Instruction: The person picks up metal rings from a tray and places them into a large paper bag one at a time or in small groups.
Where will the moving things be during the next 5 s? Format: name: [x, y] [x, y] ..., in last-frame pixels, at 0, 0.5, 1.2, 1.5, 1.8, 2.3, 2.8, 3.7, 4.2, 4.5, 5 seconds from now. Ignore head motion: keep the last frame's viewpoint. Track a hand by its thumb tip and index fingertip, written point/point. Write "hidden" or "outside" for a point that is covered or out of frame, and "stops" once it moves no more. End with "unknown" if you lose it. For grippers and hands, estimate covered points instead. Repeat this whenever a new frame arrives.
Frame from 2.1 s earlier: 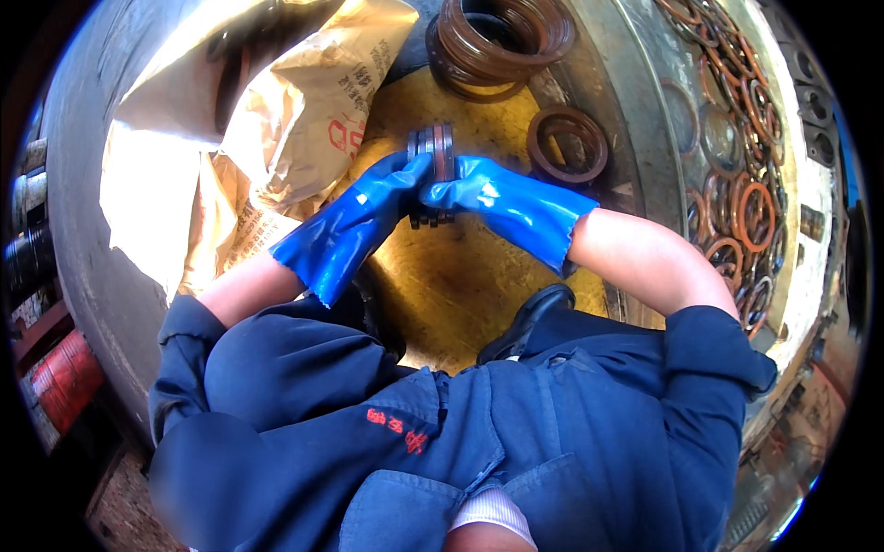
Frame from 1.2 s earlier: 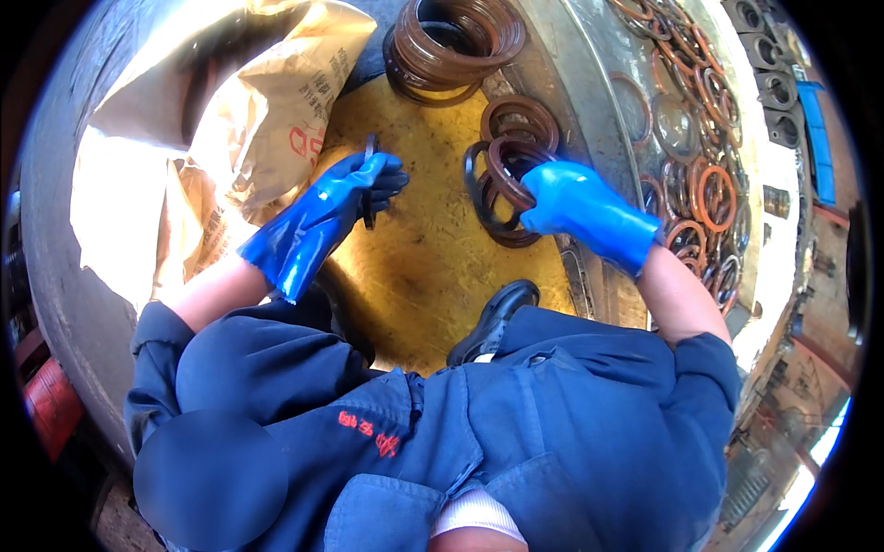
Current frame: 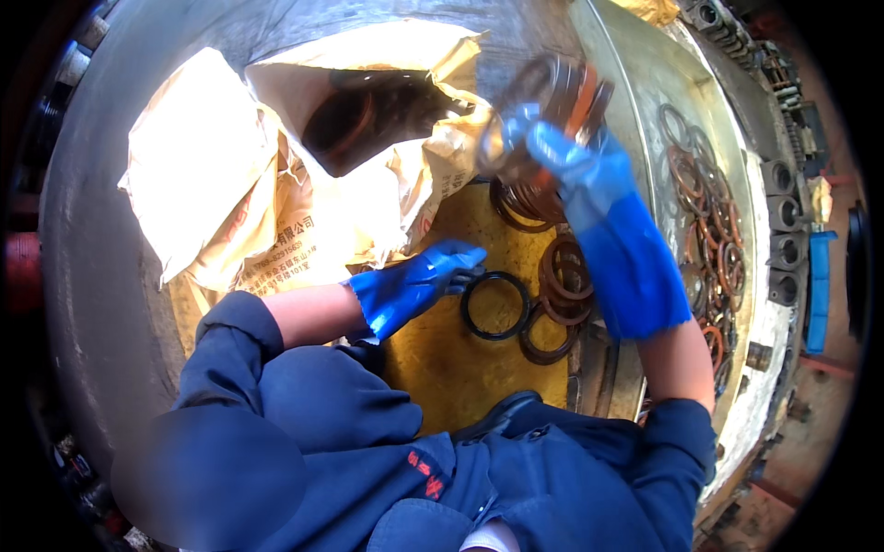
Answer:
bunch of brown metal rings: [550, 117] [405, 93] [410, 147] hidden hidden hidden hidden hidden hidden hidden hidden
large brown paper bag: [373, 152] [373, 152] [385, 156] [374, 153] [377, 157] [395, 138] [417, 133] stops
bunch of brown metal rings: hidden hidden hidden hidden hidden hidden hidden [675, 469] [661, 449] [656, 455] [661, 450]
left hand: [481, 250]/[484, 258] [490, 278]/[492, 281] [485, 292]/[476, 299] [483, 271]/[482, 276] [477, 283]/[479, 283] [462, 285]/[467, 279] [470, 246]/[479, 241] [531, 272]/[526, 272] [522, 282]/[516, 283] [529, 291]/[525, 291] [528, 292]/[523, 291]
right hand: [527, 132]/[519, 127] [441, 68]/[403, 64] [380, 176]/[390, 179] [402, 105]/[416, 106] [412, 164]/[426, 139] [373, 197]/[385, 187] [622, 210]/[616, 199] [667, 447]/[664, 453] [648, 446]/[652, 447] [640, 447]/[645, 444] [652, 436]/[652, 438]

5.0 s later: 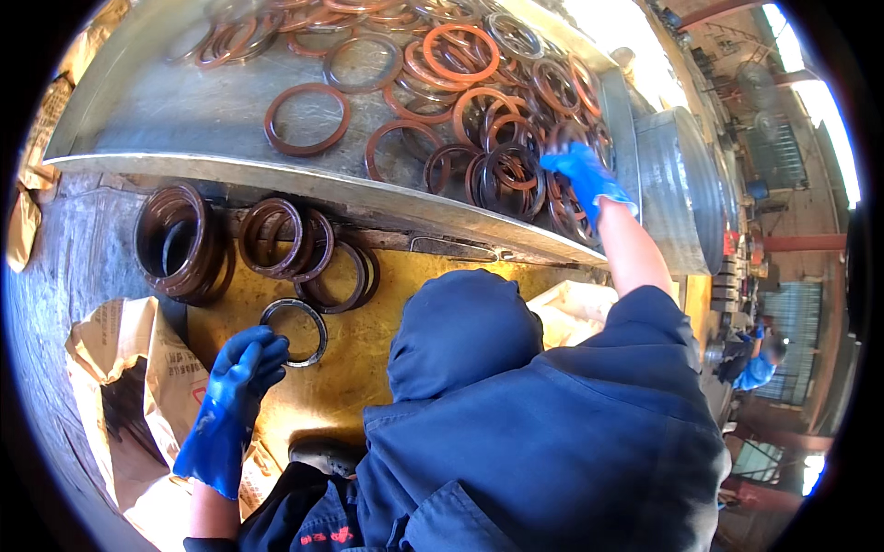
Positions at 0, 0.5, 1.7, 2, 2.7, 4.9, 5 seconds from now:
large brown paper bag: [138, 400] [138, 400] [138, 400] [146, 431] [148, 420] [149, 380] [149, 380]
bunch of brown metal rings: [569, 149] [398, 87] [222, 344] [114, 372] [138, 406] hidden hidden
left hand: [251, 345]/[262, 332] [248, 340]/[260, 324] [156, 453]/[137, 443] [167, 449]/[161, 444] [190, 449]/[185, 440] [166, 418]/[170, 415] [165, 419]/[169, 417]
right hand: [542, 157]/[549, 152] [430, 60]/[412, 50] [219, 365]/[225, 354] [138, 405]/[137, 385] [170, 430]/[168, 414] [546, 217]/[562, 204] [546, 216]/[562, 204]

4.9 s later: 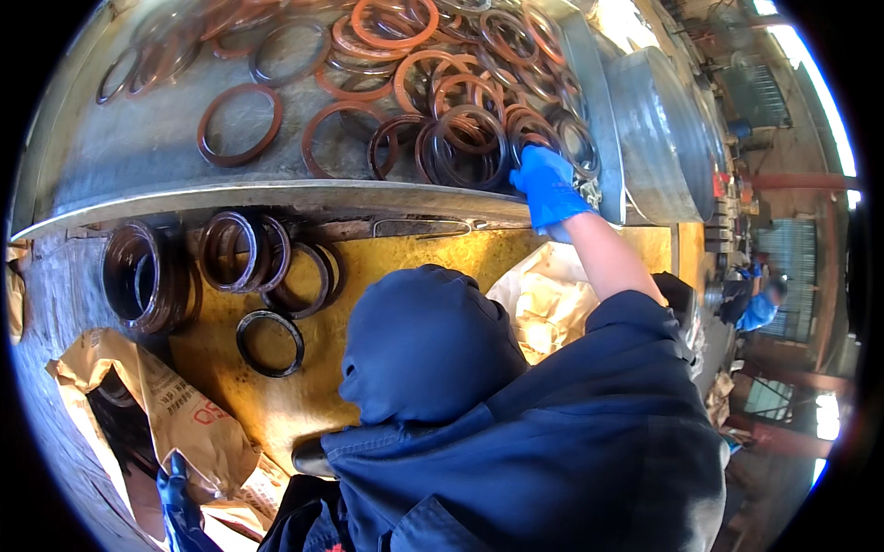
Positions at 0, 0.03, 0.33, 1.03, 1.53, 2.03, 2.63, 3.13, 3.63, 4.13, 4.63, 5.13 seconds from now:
large brown paper bag: [152, 421] [152, 421] [153, 421] [153, 424] [158, 423] [162, 447] [167, 460] [172, 461] [161, 458] [162, 468] [163, 459] [161, 461]
bunch of dark brown metal rings: [532, 138] [530, 138] [557, 141] [474, 117] [472, 127] [230, 211] [198, 378] [206, 364] [200, 367] [118, 451] [148, 471] [160, 448]
left hand: [174, 455]/[178, 450] [173, 456]/[178, 452] [176, 456]/[179, 452] [181, 455]/[179, 449] [184, 451]/[183, 450] [182, 462]/[179, 459] [192, 479]/[197, 480] [194, 473]/[196, 471] [197, 468]/[194, 464] [208, 476]/[200, 470] stops
right hand: [511, 177]/[528, 161] [511, 176]/[527, 161] [538, 147]/[543, 143] [417, 142]/[450, 132] [445, 129]/[451, 121] [240, 183]/[231, 182] [198, 397]/[203, 397] [199, 374]/[187, 365] [202, 390]/[198, 386] [159, 474]/[149, 461] [163, 473]/[155, 460] [202, 463]/[202, 455]

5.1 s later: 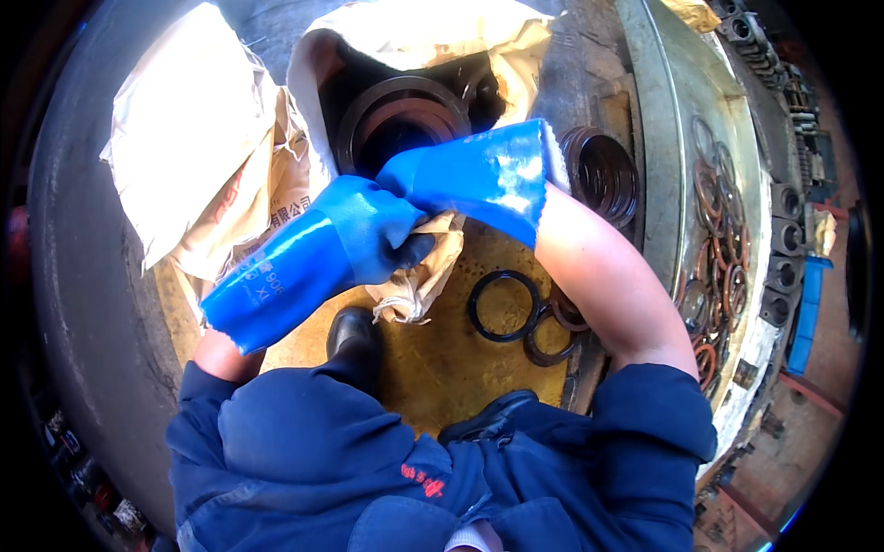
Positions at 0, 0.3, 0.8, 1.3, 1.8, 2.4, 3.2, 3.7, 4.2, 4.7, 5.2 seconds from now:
large brown paper bag: [414, 145] [402, 146] [391, 149] [400, 164] [407, 149] [390, 133] [425, 140] [420, 135] [427, 139] [438, 143] [439, 143]
bunch of dark brown metal rings: [403, 131] [394, 139] [358, 123] hidden hidden hidden hidden hidden hidden hidden hidden
bunch of reddish-brown metal rings: hidden hidden hidden hidden hidden hidden [601, 470] [611, 463] [627, 452] [646, 434] [662, 402]
left hand: [418, 244]/[413, 231] [414, 238]/[401, 227] [405, 188]/[393, 179] [379, 160]/[375, 118] [377, 101]/[387, 72] [351, 42]/outside [453, 167]/[468, 126] [438, 183]/[450, 139] [440, 188]/[453, 147] [448, 193]/[459, 152] [449, 194]/[463, 155]
right hand: [384, 204]/[382, 196] [425, 135]/[424, 97] [380, 156]/[405, 152] [410, 164]/[427, 174] [397, 157]/[409, 159] [493, 208]/[498, 169] [614, 475]/[606, 477] [607, 452]/[604, 457] [626, 440]/[619, 443] [645, 420]/[645, 420] [655, 383]/[655, 390]

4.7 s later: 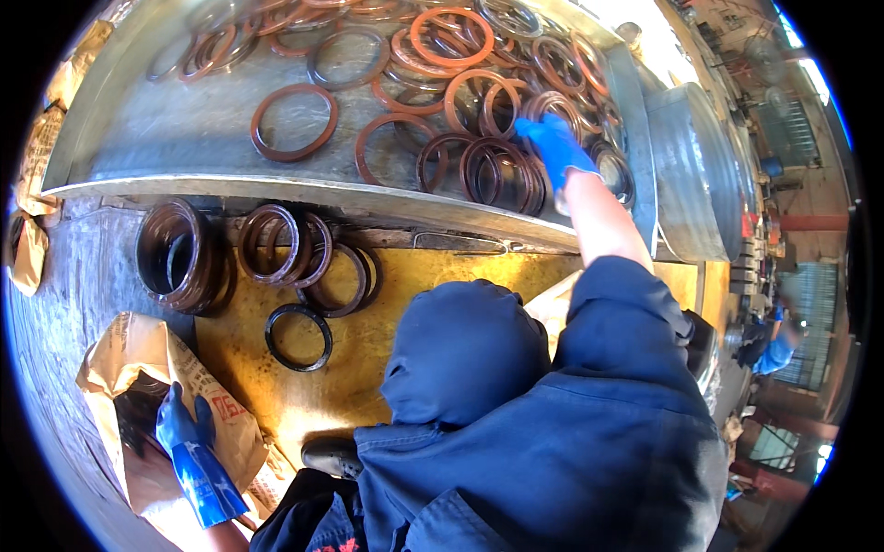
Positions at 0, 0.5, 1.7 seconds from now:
large brown paper bag: [166, 411] [165, 412] [169, 453]
bunch of reddish-brown metal rings: [550, 121] [495, 100] [180, 365]
left hand: [197, 401]/[173, 383] [197, 401]/[174, 382] [156, 472]/[141, 471]
right hand: [524, 123]/[529, 117] [456, 114]/[476, 108] [178, 386]/[182, 352]

